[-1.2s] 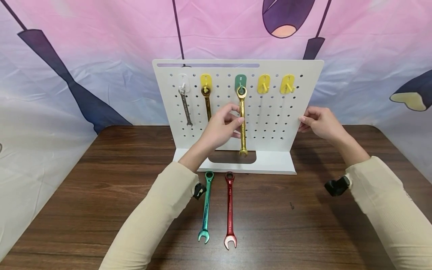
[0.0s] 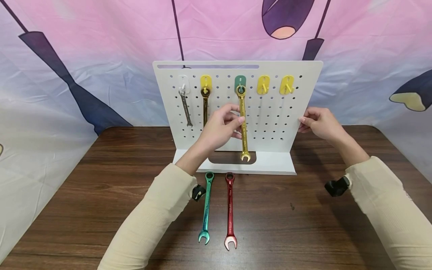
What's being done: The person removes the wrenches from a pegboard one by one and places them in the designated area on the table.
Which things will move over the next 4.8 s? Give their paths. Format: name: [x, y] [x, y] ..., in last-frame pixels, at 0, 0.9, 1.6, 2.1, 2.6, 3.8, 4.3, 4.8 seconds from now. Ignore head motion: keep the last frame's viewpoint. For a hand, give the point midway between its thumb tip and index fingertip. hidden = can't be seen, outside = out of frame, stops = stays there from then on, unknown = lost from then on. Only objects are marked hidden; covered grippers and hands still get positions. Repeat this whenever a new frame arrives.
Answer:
gold ratchet wrench: [243, 124] [243, 123] [234, 134] [223, 149] [214, 156] [194, 178] [189, 189] [186, 200]
left hand: [239, 115] [239, 115] [230, 125] [219, 140] [209, 148] [188, 169] [185, 179] [183, 190]

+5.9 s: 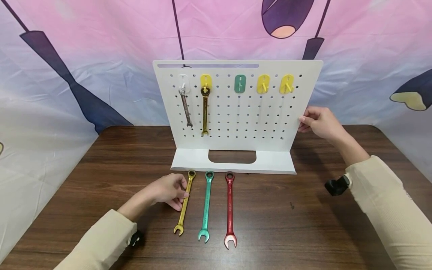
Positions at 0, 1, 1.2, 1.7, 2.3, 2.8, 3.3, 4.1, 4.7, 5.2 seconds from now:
left hand: [182, 194] [180, 191] [181, 188] [184, 177] [187, 161] [189, 149] [192, 139] [198, 121] [201, 109] [200, 107]

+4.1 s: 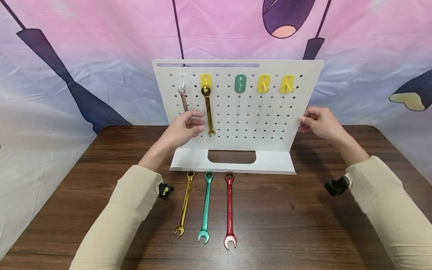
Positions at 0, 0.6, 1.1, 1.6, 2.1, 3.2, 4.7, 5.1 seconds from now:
gold ratchet wrench: [209, 112] [209, 112] [207, 115] [208, 120] [209, 122] [209, 124] [204, 132] [200, 140]
left hand: [198, 121] [201, 109] [200, 107] [201, 108] [202, 109] [201, 108] [198, 118] [193, 127]

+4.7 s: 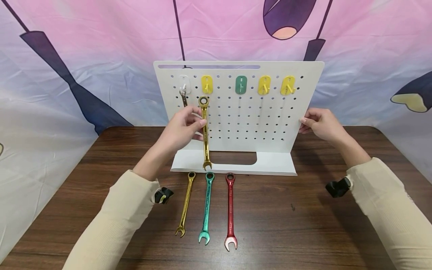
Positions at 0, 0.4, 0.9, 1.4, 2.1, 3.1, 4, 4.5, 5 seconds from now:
gold ratchet wrench: [205, 133] [201, 141] [193, 153] [185, 163] [176, 177] [171, 195] [168, 203] stops
left hand: [199, 119] [194, 128] [188, 139] [180, 149] [172, 162] [168, 181] [166, 190] stops

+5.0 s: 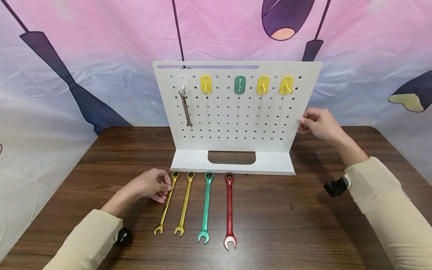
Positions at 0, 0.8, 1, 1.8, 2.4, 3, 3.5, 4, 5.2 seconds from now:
small silver wrench: [186, 109] [186, 109] [186, 109] [186, 109] [186, 109] [185, 112] [185, 115] [184, 117] [178, 115]
left hand: [165, 189] [167, 168] [169, 160] [176, 126] [179, 112] [178, 108] [178, 112] [178, 110] [173, 108]

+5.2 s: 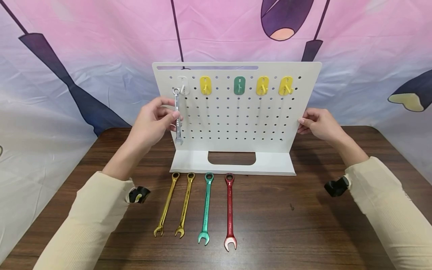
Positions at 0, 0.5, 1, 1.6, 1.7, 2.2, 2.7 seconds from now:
small silver wrench: [178, 116] [173, 139] [166, 167] [158, 187] [157, 189] [156, 195] [154, 197]
left hand: [173, 109] [168, 131] [161, 160] [155, 181] [154, 183] [152, 190] [150, 192]

